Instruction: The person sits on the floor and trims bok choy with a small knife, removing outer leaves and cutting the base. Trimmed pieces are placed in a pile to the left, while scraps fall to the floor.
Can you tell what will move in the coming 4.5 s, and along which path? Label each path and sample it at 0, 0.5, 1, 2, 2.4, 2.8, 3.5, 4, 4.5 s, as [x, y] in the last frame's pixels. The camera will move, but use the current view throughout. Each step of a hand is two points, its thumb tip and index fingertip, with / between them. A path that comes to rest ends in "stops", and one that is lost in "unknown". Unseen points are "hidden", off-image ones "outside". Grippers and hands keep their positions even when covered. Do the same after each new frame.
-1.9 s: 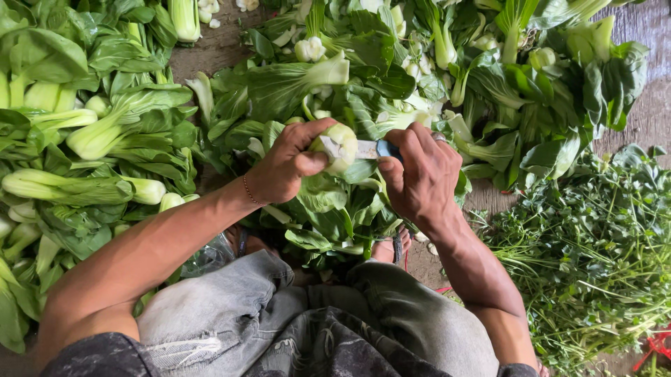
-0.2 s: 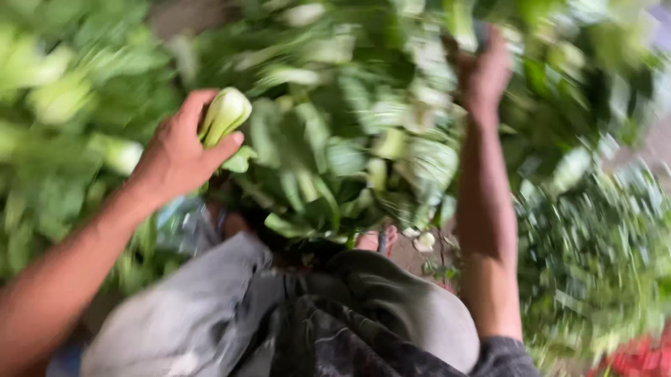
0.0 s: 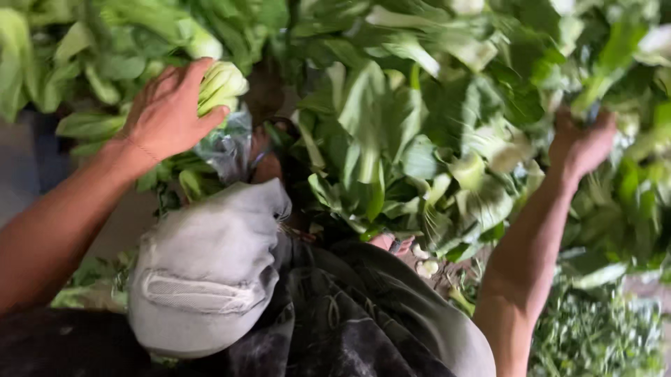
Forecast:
small knife with blue handle: [591, 111] outside [498, 190] [448, 182] [438, 179] [456, 177] [576, 228] [573, 157] [495, 183]
pale green bok choy head: [219, 87] hidden hidden [205, 80] [205, 80] [205, 80] [205, 80] hidden hidden
round-based bok choy head: [606, 69] [642, 125] [469, 139] [440, 143] [437, 151] [427, 150] [207, 102] hidden hidden
slender bok choy head: hidden hidden hidden hidden hidden hidden hidden [561, 141] [444, 188]
left hand: [223, 111]/[202, 57] [381, 129]/[419, 50] [448, 171]/[490, 131] [420, 172]/[451, 144] [426, 178]/[454, 155] [418, 190]/[447, 167] [177, 118]/[175, 59] [330, 164]/[372, 118] [432, 206]/[502, 168]
right hand: [560, 96]/[598, 86] [627, 146]/outside [503, 208]/[519, 176] [446, 191]/[478, 178] [431, 186]/[470, 188] [461, 180]/[483, 191] [558, 207]/[556, 217] [565, 143]/[590, 148] [461, 198]/[462, 194]

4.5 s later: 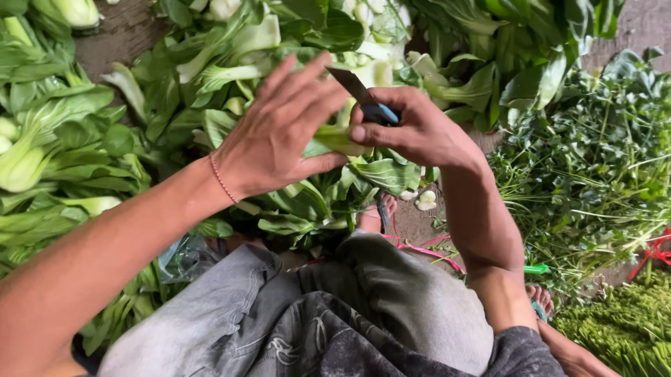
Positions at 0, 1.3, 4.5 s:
small knife with blue handle: [367, 101] [333, 127] hidden
slender bok choy head: [338, 139] [306, 124] hidden
left hand: [341, 161]/[347, 89] [315, 151]/[317, 134] [273, 203]/[273, 173]
right hand: [352, 135]/[357, 130] [329, 138]/[363, 120] unknown

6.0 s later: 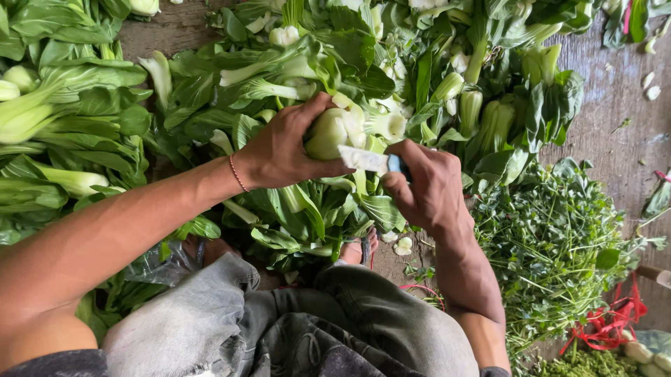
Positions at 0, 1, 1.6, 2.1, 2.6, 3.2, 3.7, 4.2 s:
small knife with blue handle: [382, 162] [373, 152] [348, 184] [351, 191] [406, 147] hidden hidden hidden
large leafy bok choy head: [335, 132] [321, 139] [332, 169] [331, 180] [321, 183] [125, 224] [129, 253] [164, 241]
left hand: [350, 171]/[348, 119] [325, 181]/[340, 147] [330, 231]/[338, 158] [328, 202]/[330, 160] [331, 205]/[327, 166] [140, 240]/[110, 215] [147, 248]/[103, 234] [138, 217]/[109, 201]
right hand: [381, 172]/[390, 154] [375, 155]/[387, 150] [357, 187]/[370, 174] [378, 180]/[390, 186] [435, 140]/[399, 166] [342, 262]/[348, 229] unknown

